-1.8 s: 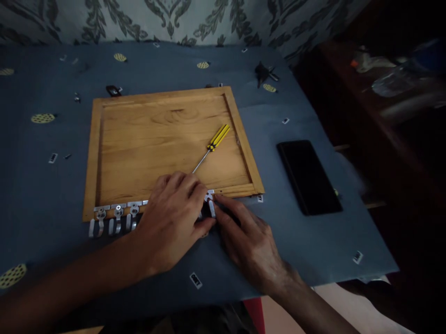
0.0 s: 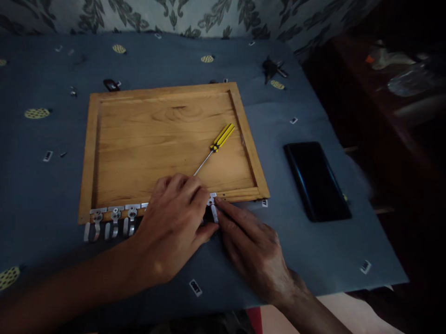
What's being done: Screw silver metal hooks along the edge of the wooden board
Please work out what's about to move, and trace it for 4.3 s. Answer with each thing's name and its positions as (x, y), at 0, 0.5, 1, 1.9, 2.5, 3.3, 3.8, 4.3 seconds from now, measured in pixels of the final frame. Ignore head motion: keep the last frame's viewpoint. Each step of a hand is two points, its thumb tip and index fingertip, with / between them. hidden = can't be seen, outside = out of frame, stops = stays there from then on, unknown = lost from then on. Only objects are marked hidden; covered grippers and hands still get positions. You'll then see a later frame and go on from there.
left hand: (209, 216)/(207, 204) (210, 216)/(207, 203) (208, 215)/(206, 203) (61, 137)/(77, 137) (14, 149)/(23, 146) (24, 150)/(31, 144) (25, 149)/(39, 145) (59, 156)/(67, 153)
right hand: (226, 225)/(207, 206) (227, 227)/(207, 210) (226, 224)/(203, 208) (226, 224)/(203, 215) (217, 226)/(207, 216) (217, 225)/(203, 217) (220, 225)/(207, 212) (221, 221)/(208, 207)

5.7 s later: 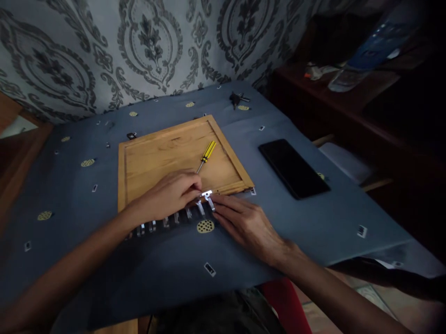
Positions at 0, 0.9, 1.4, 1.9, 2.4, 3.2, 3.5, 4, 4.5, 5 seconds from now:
yellow and black screwdriver: (204, 160) (204, 160) (204, 160) (204, 160) (204, 160) (204, 160) (204, 160) (204, 160) (206, 160) (212, 148)
left hand: (198, 190)/(197, 196) (204, 188)/(201, 193) (208, 190)/(201, 195) (209, 184)/(201, 193) (216, 215)/(206, 198) (214, 213)/(206, 200) (214, 211)/(206, 200) (214, 211)/(207, 200) (214, 212)/(205, 202) (214, 213)/(205, 203)
right hand: (216, 211)/(202, 206) (215, 210)/(206, 208) (216, 211)/(206, 208) (216, 211)/(207, 209) (220, 210)/(208, 208) (219, 210)/(205, 206) (220, 210)/(205, 207) (229, 207)/(209, 202) (215, 157)/(203, 154) (220, 155)/(220, 153)

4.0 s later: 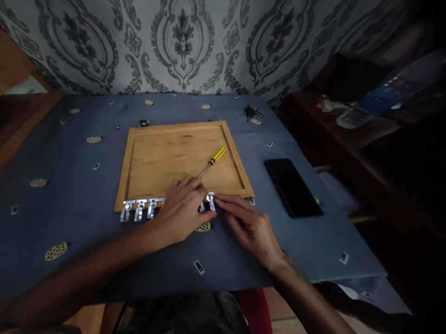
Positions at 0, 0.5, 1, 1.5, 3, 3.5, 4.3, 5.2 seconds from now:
yellow and black screwdriver: (212, 161) (213, 161) (224, 151) (258, 167) (229, 179) (226, 174) (220, 179) (226, 181)
right hand: (229, 210)/(212, 202) (223, 160)/(211, 155) (230, 159)/(230, 157) (279, 143)/(270, 155) (228, 168)/(235, 179) (222, 170)/(230, 165) (223, 175)/(223, 161) (225, 171)/(241, 172)

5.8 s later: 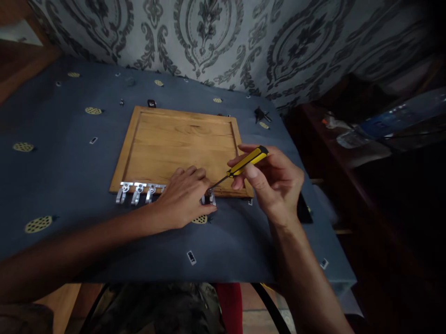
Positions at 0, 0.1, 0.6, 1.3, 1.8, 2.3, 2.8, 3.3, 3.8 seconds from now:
yellow and black screwdriver: (235, 171) (234, 171) (232, 172) (240, 171) (236, 173) (234, 175) (245, 173) (239, 175) (234, 174)
right hand: (241, 166)/(239, 154) (240, 166)/(236, 156) (238, 169)/(235, 155) (242, 165)/(257, 165) (236, 168)/(241, 159) (238, 173)/(240, 161) (253, 164)/(259, 168) (240, 165)/(249, 170) (239, 171)/(237, 166)

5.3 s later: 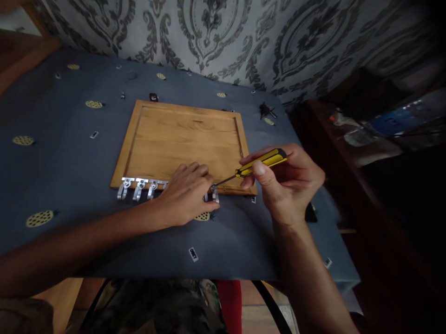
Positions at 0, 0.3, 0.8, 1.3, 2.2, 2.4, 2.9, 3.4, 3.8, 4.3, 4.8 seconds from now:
right hand: (250, 163)/(258, 166) (248, 166)/(248, 156) (242, 172)/(249, 164) (258, 165)/(268, 165) (243, 168)/(246, 163) (243, 169)/(244, 167) (243, 170)/(246, 162) (258, 165)/(266, 166) (249, 166)/(259, 167) (243, 172)/(254, 170) (240, 179)/(237, 166)

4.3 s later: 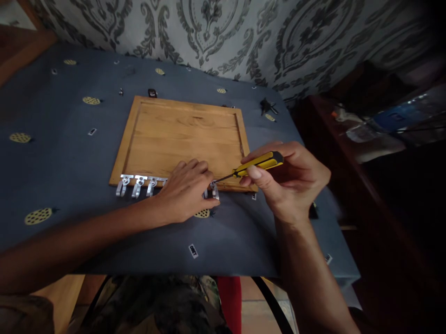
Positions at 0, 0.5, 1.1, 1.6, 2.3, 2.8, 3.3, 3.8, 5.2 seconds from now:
yellow and black screwdriver: (241, 172) (238, 172) (236, 173) (238, 173) (246, 170) (246, 169) (241, 170) (241, 173) (254, 170)
right hand: (243, 167)/(254, 165) (241, 175)/(238, 162) (238, 173)/(234, 159) (238, 175)/(243, 162) (255, 165)/(266, 165) (251, 161)/(263, 166) (241, 166)/(252, 163) (242, 169)/(250, 168) (266, 159)/(276, 161)

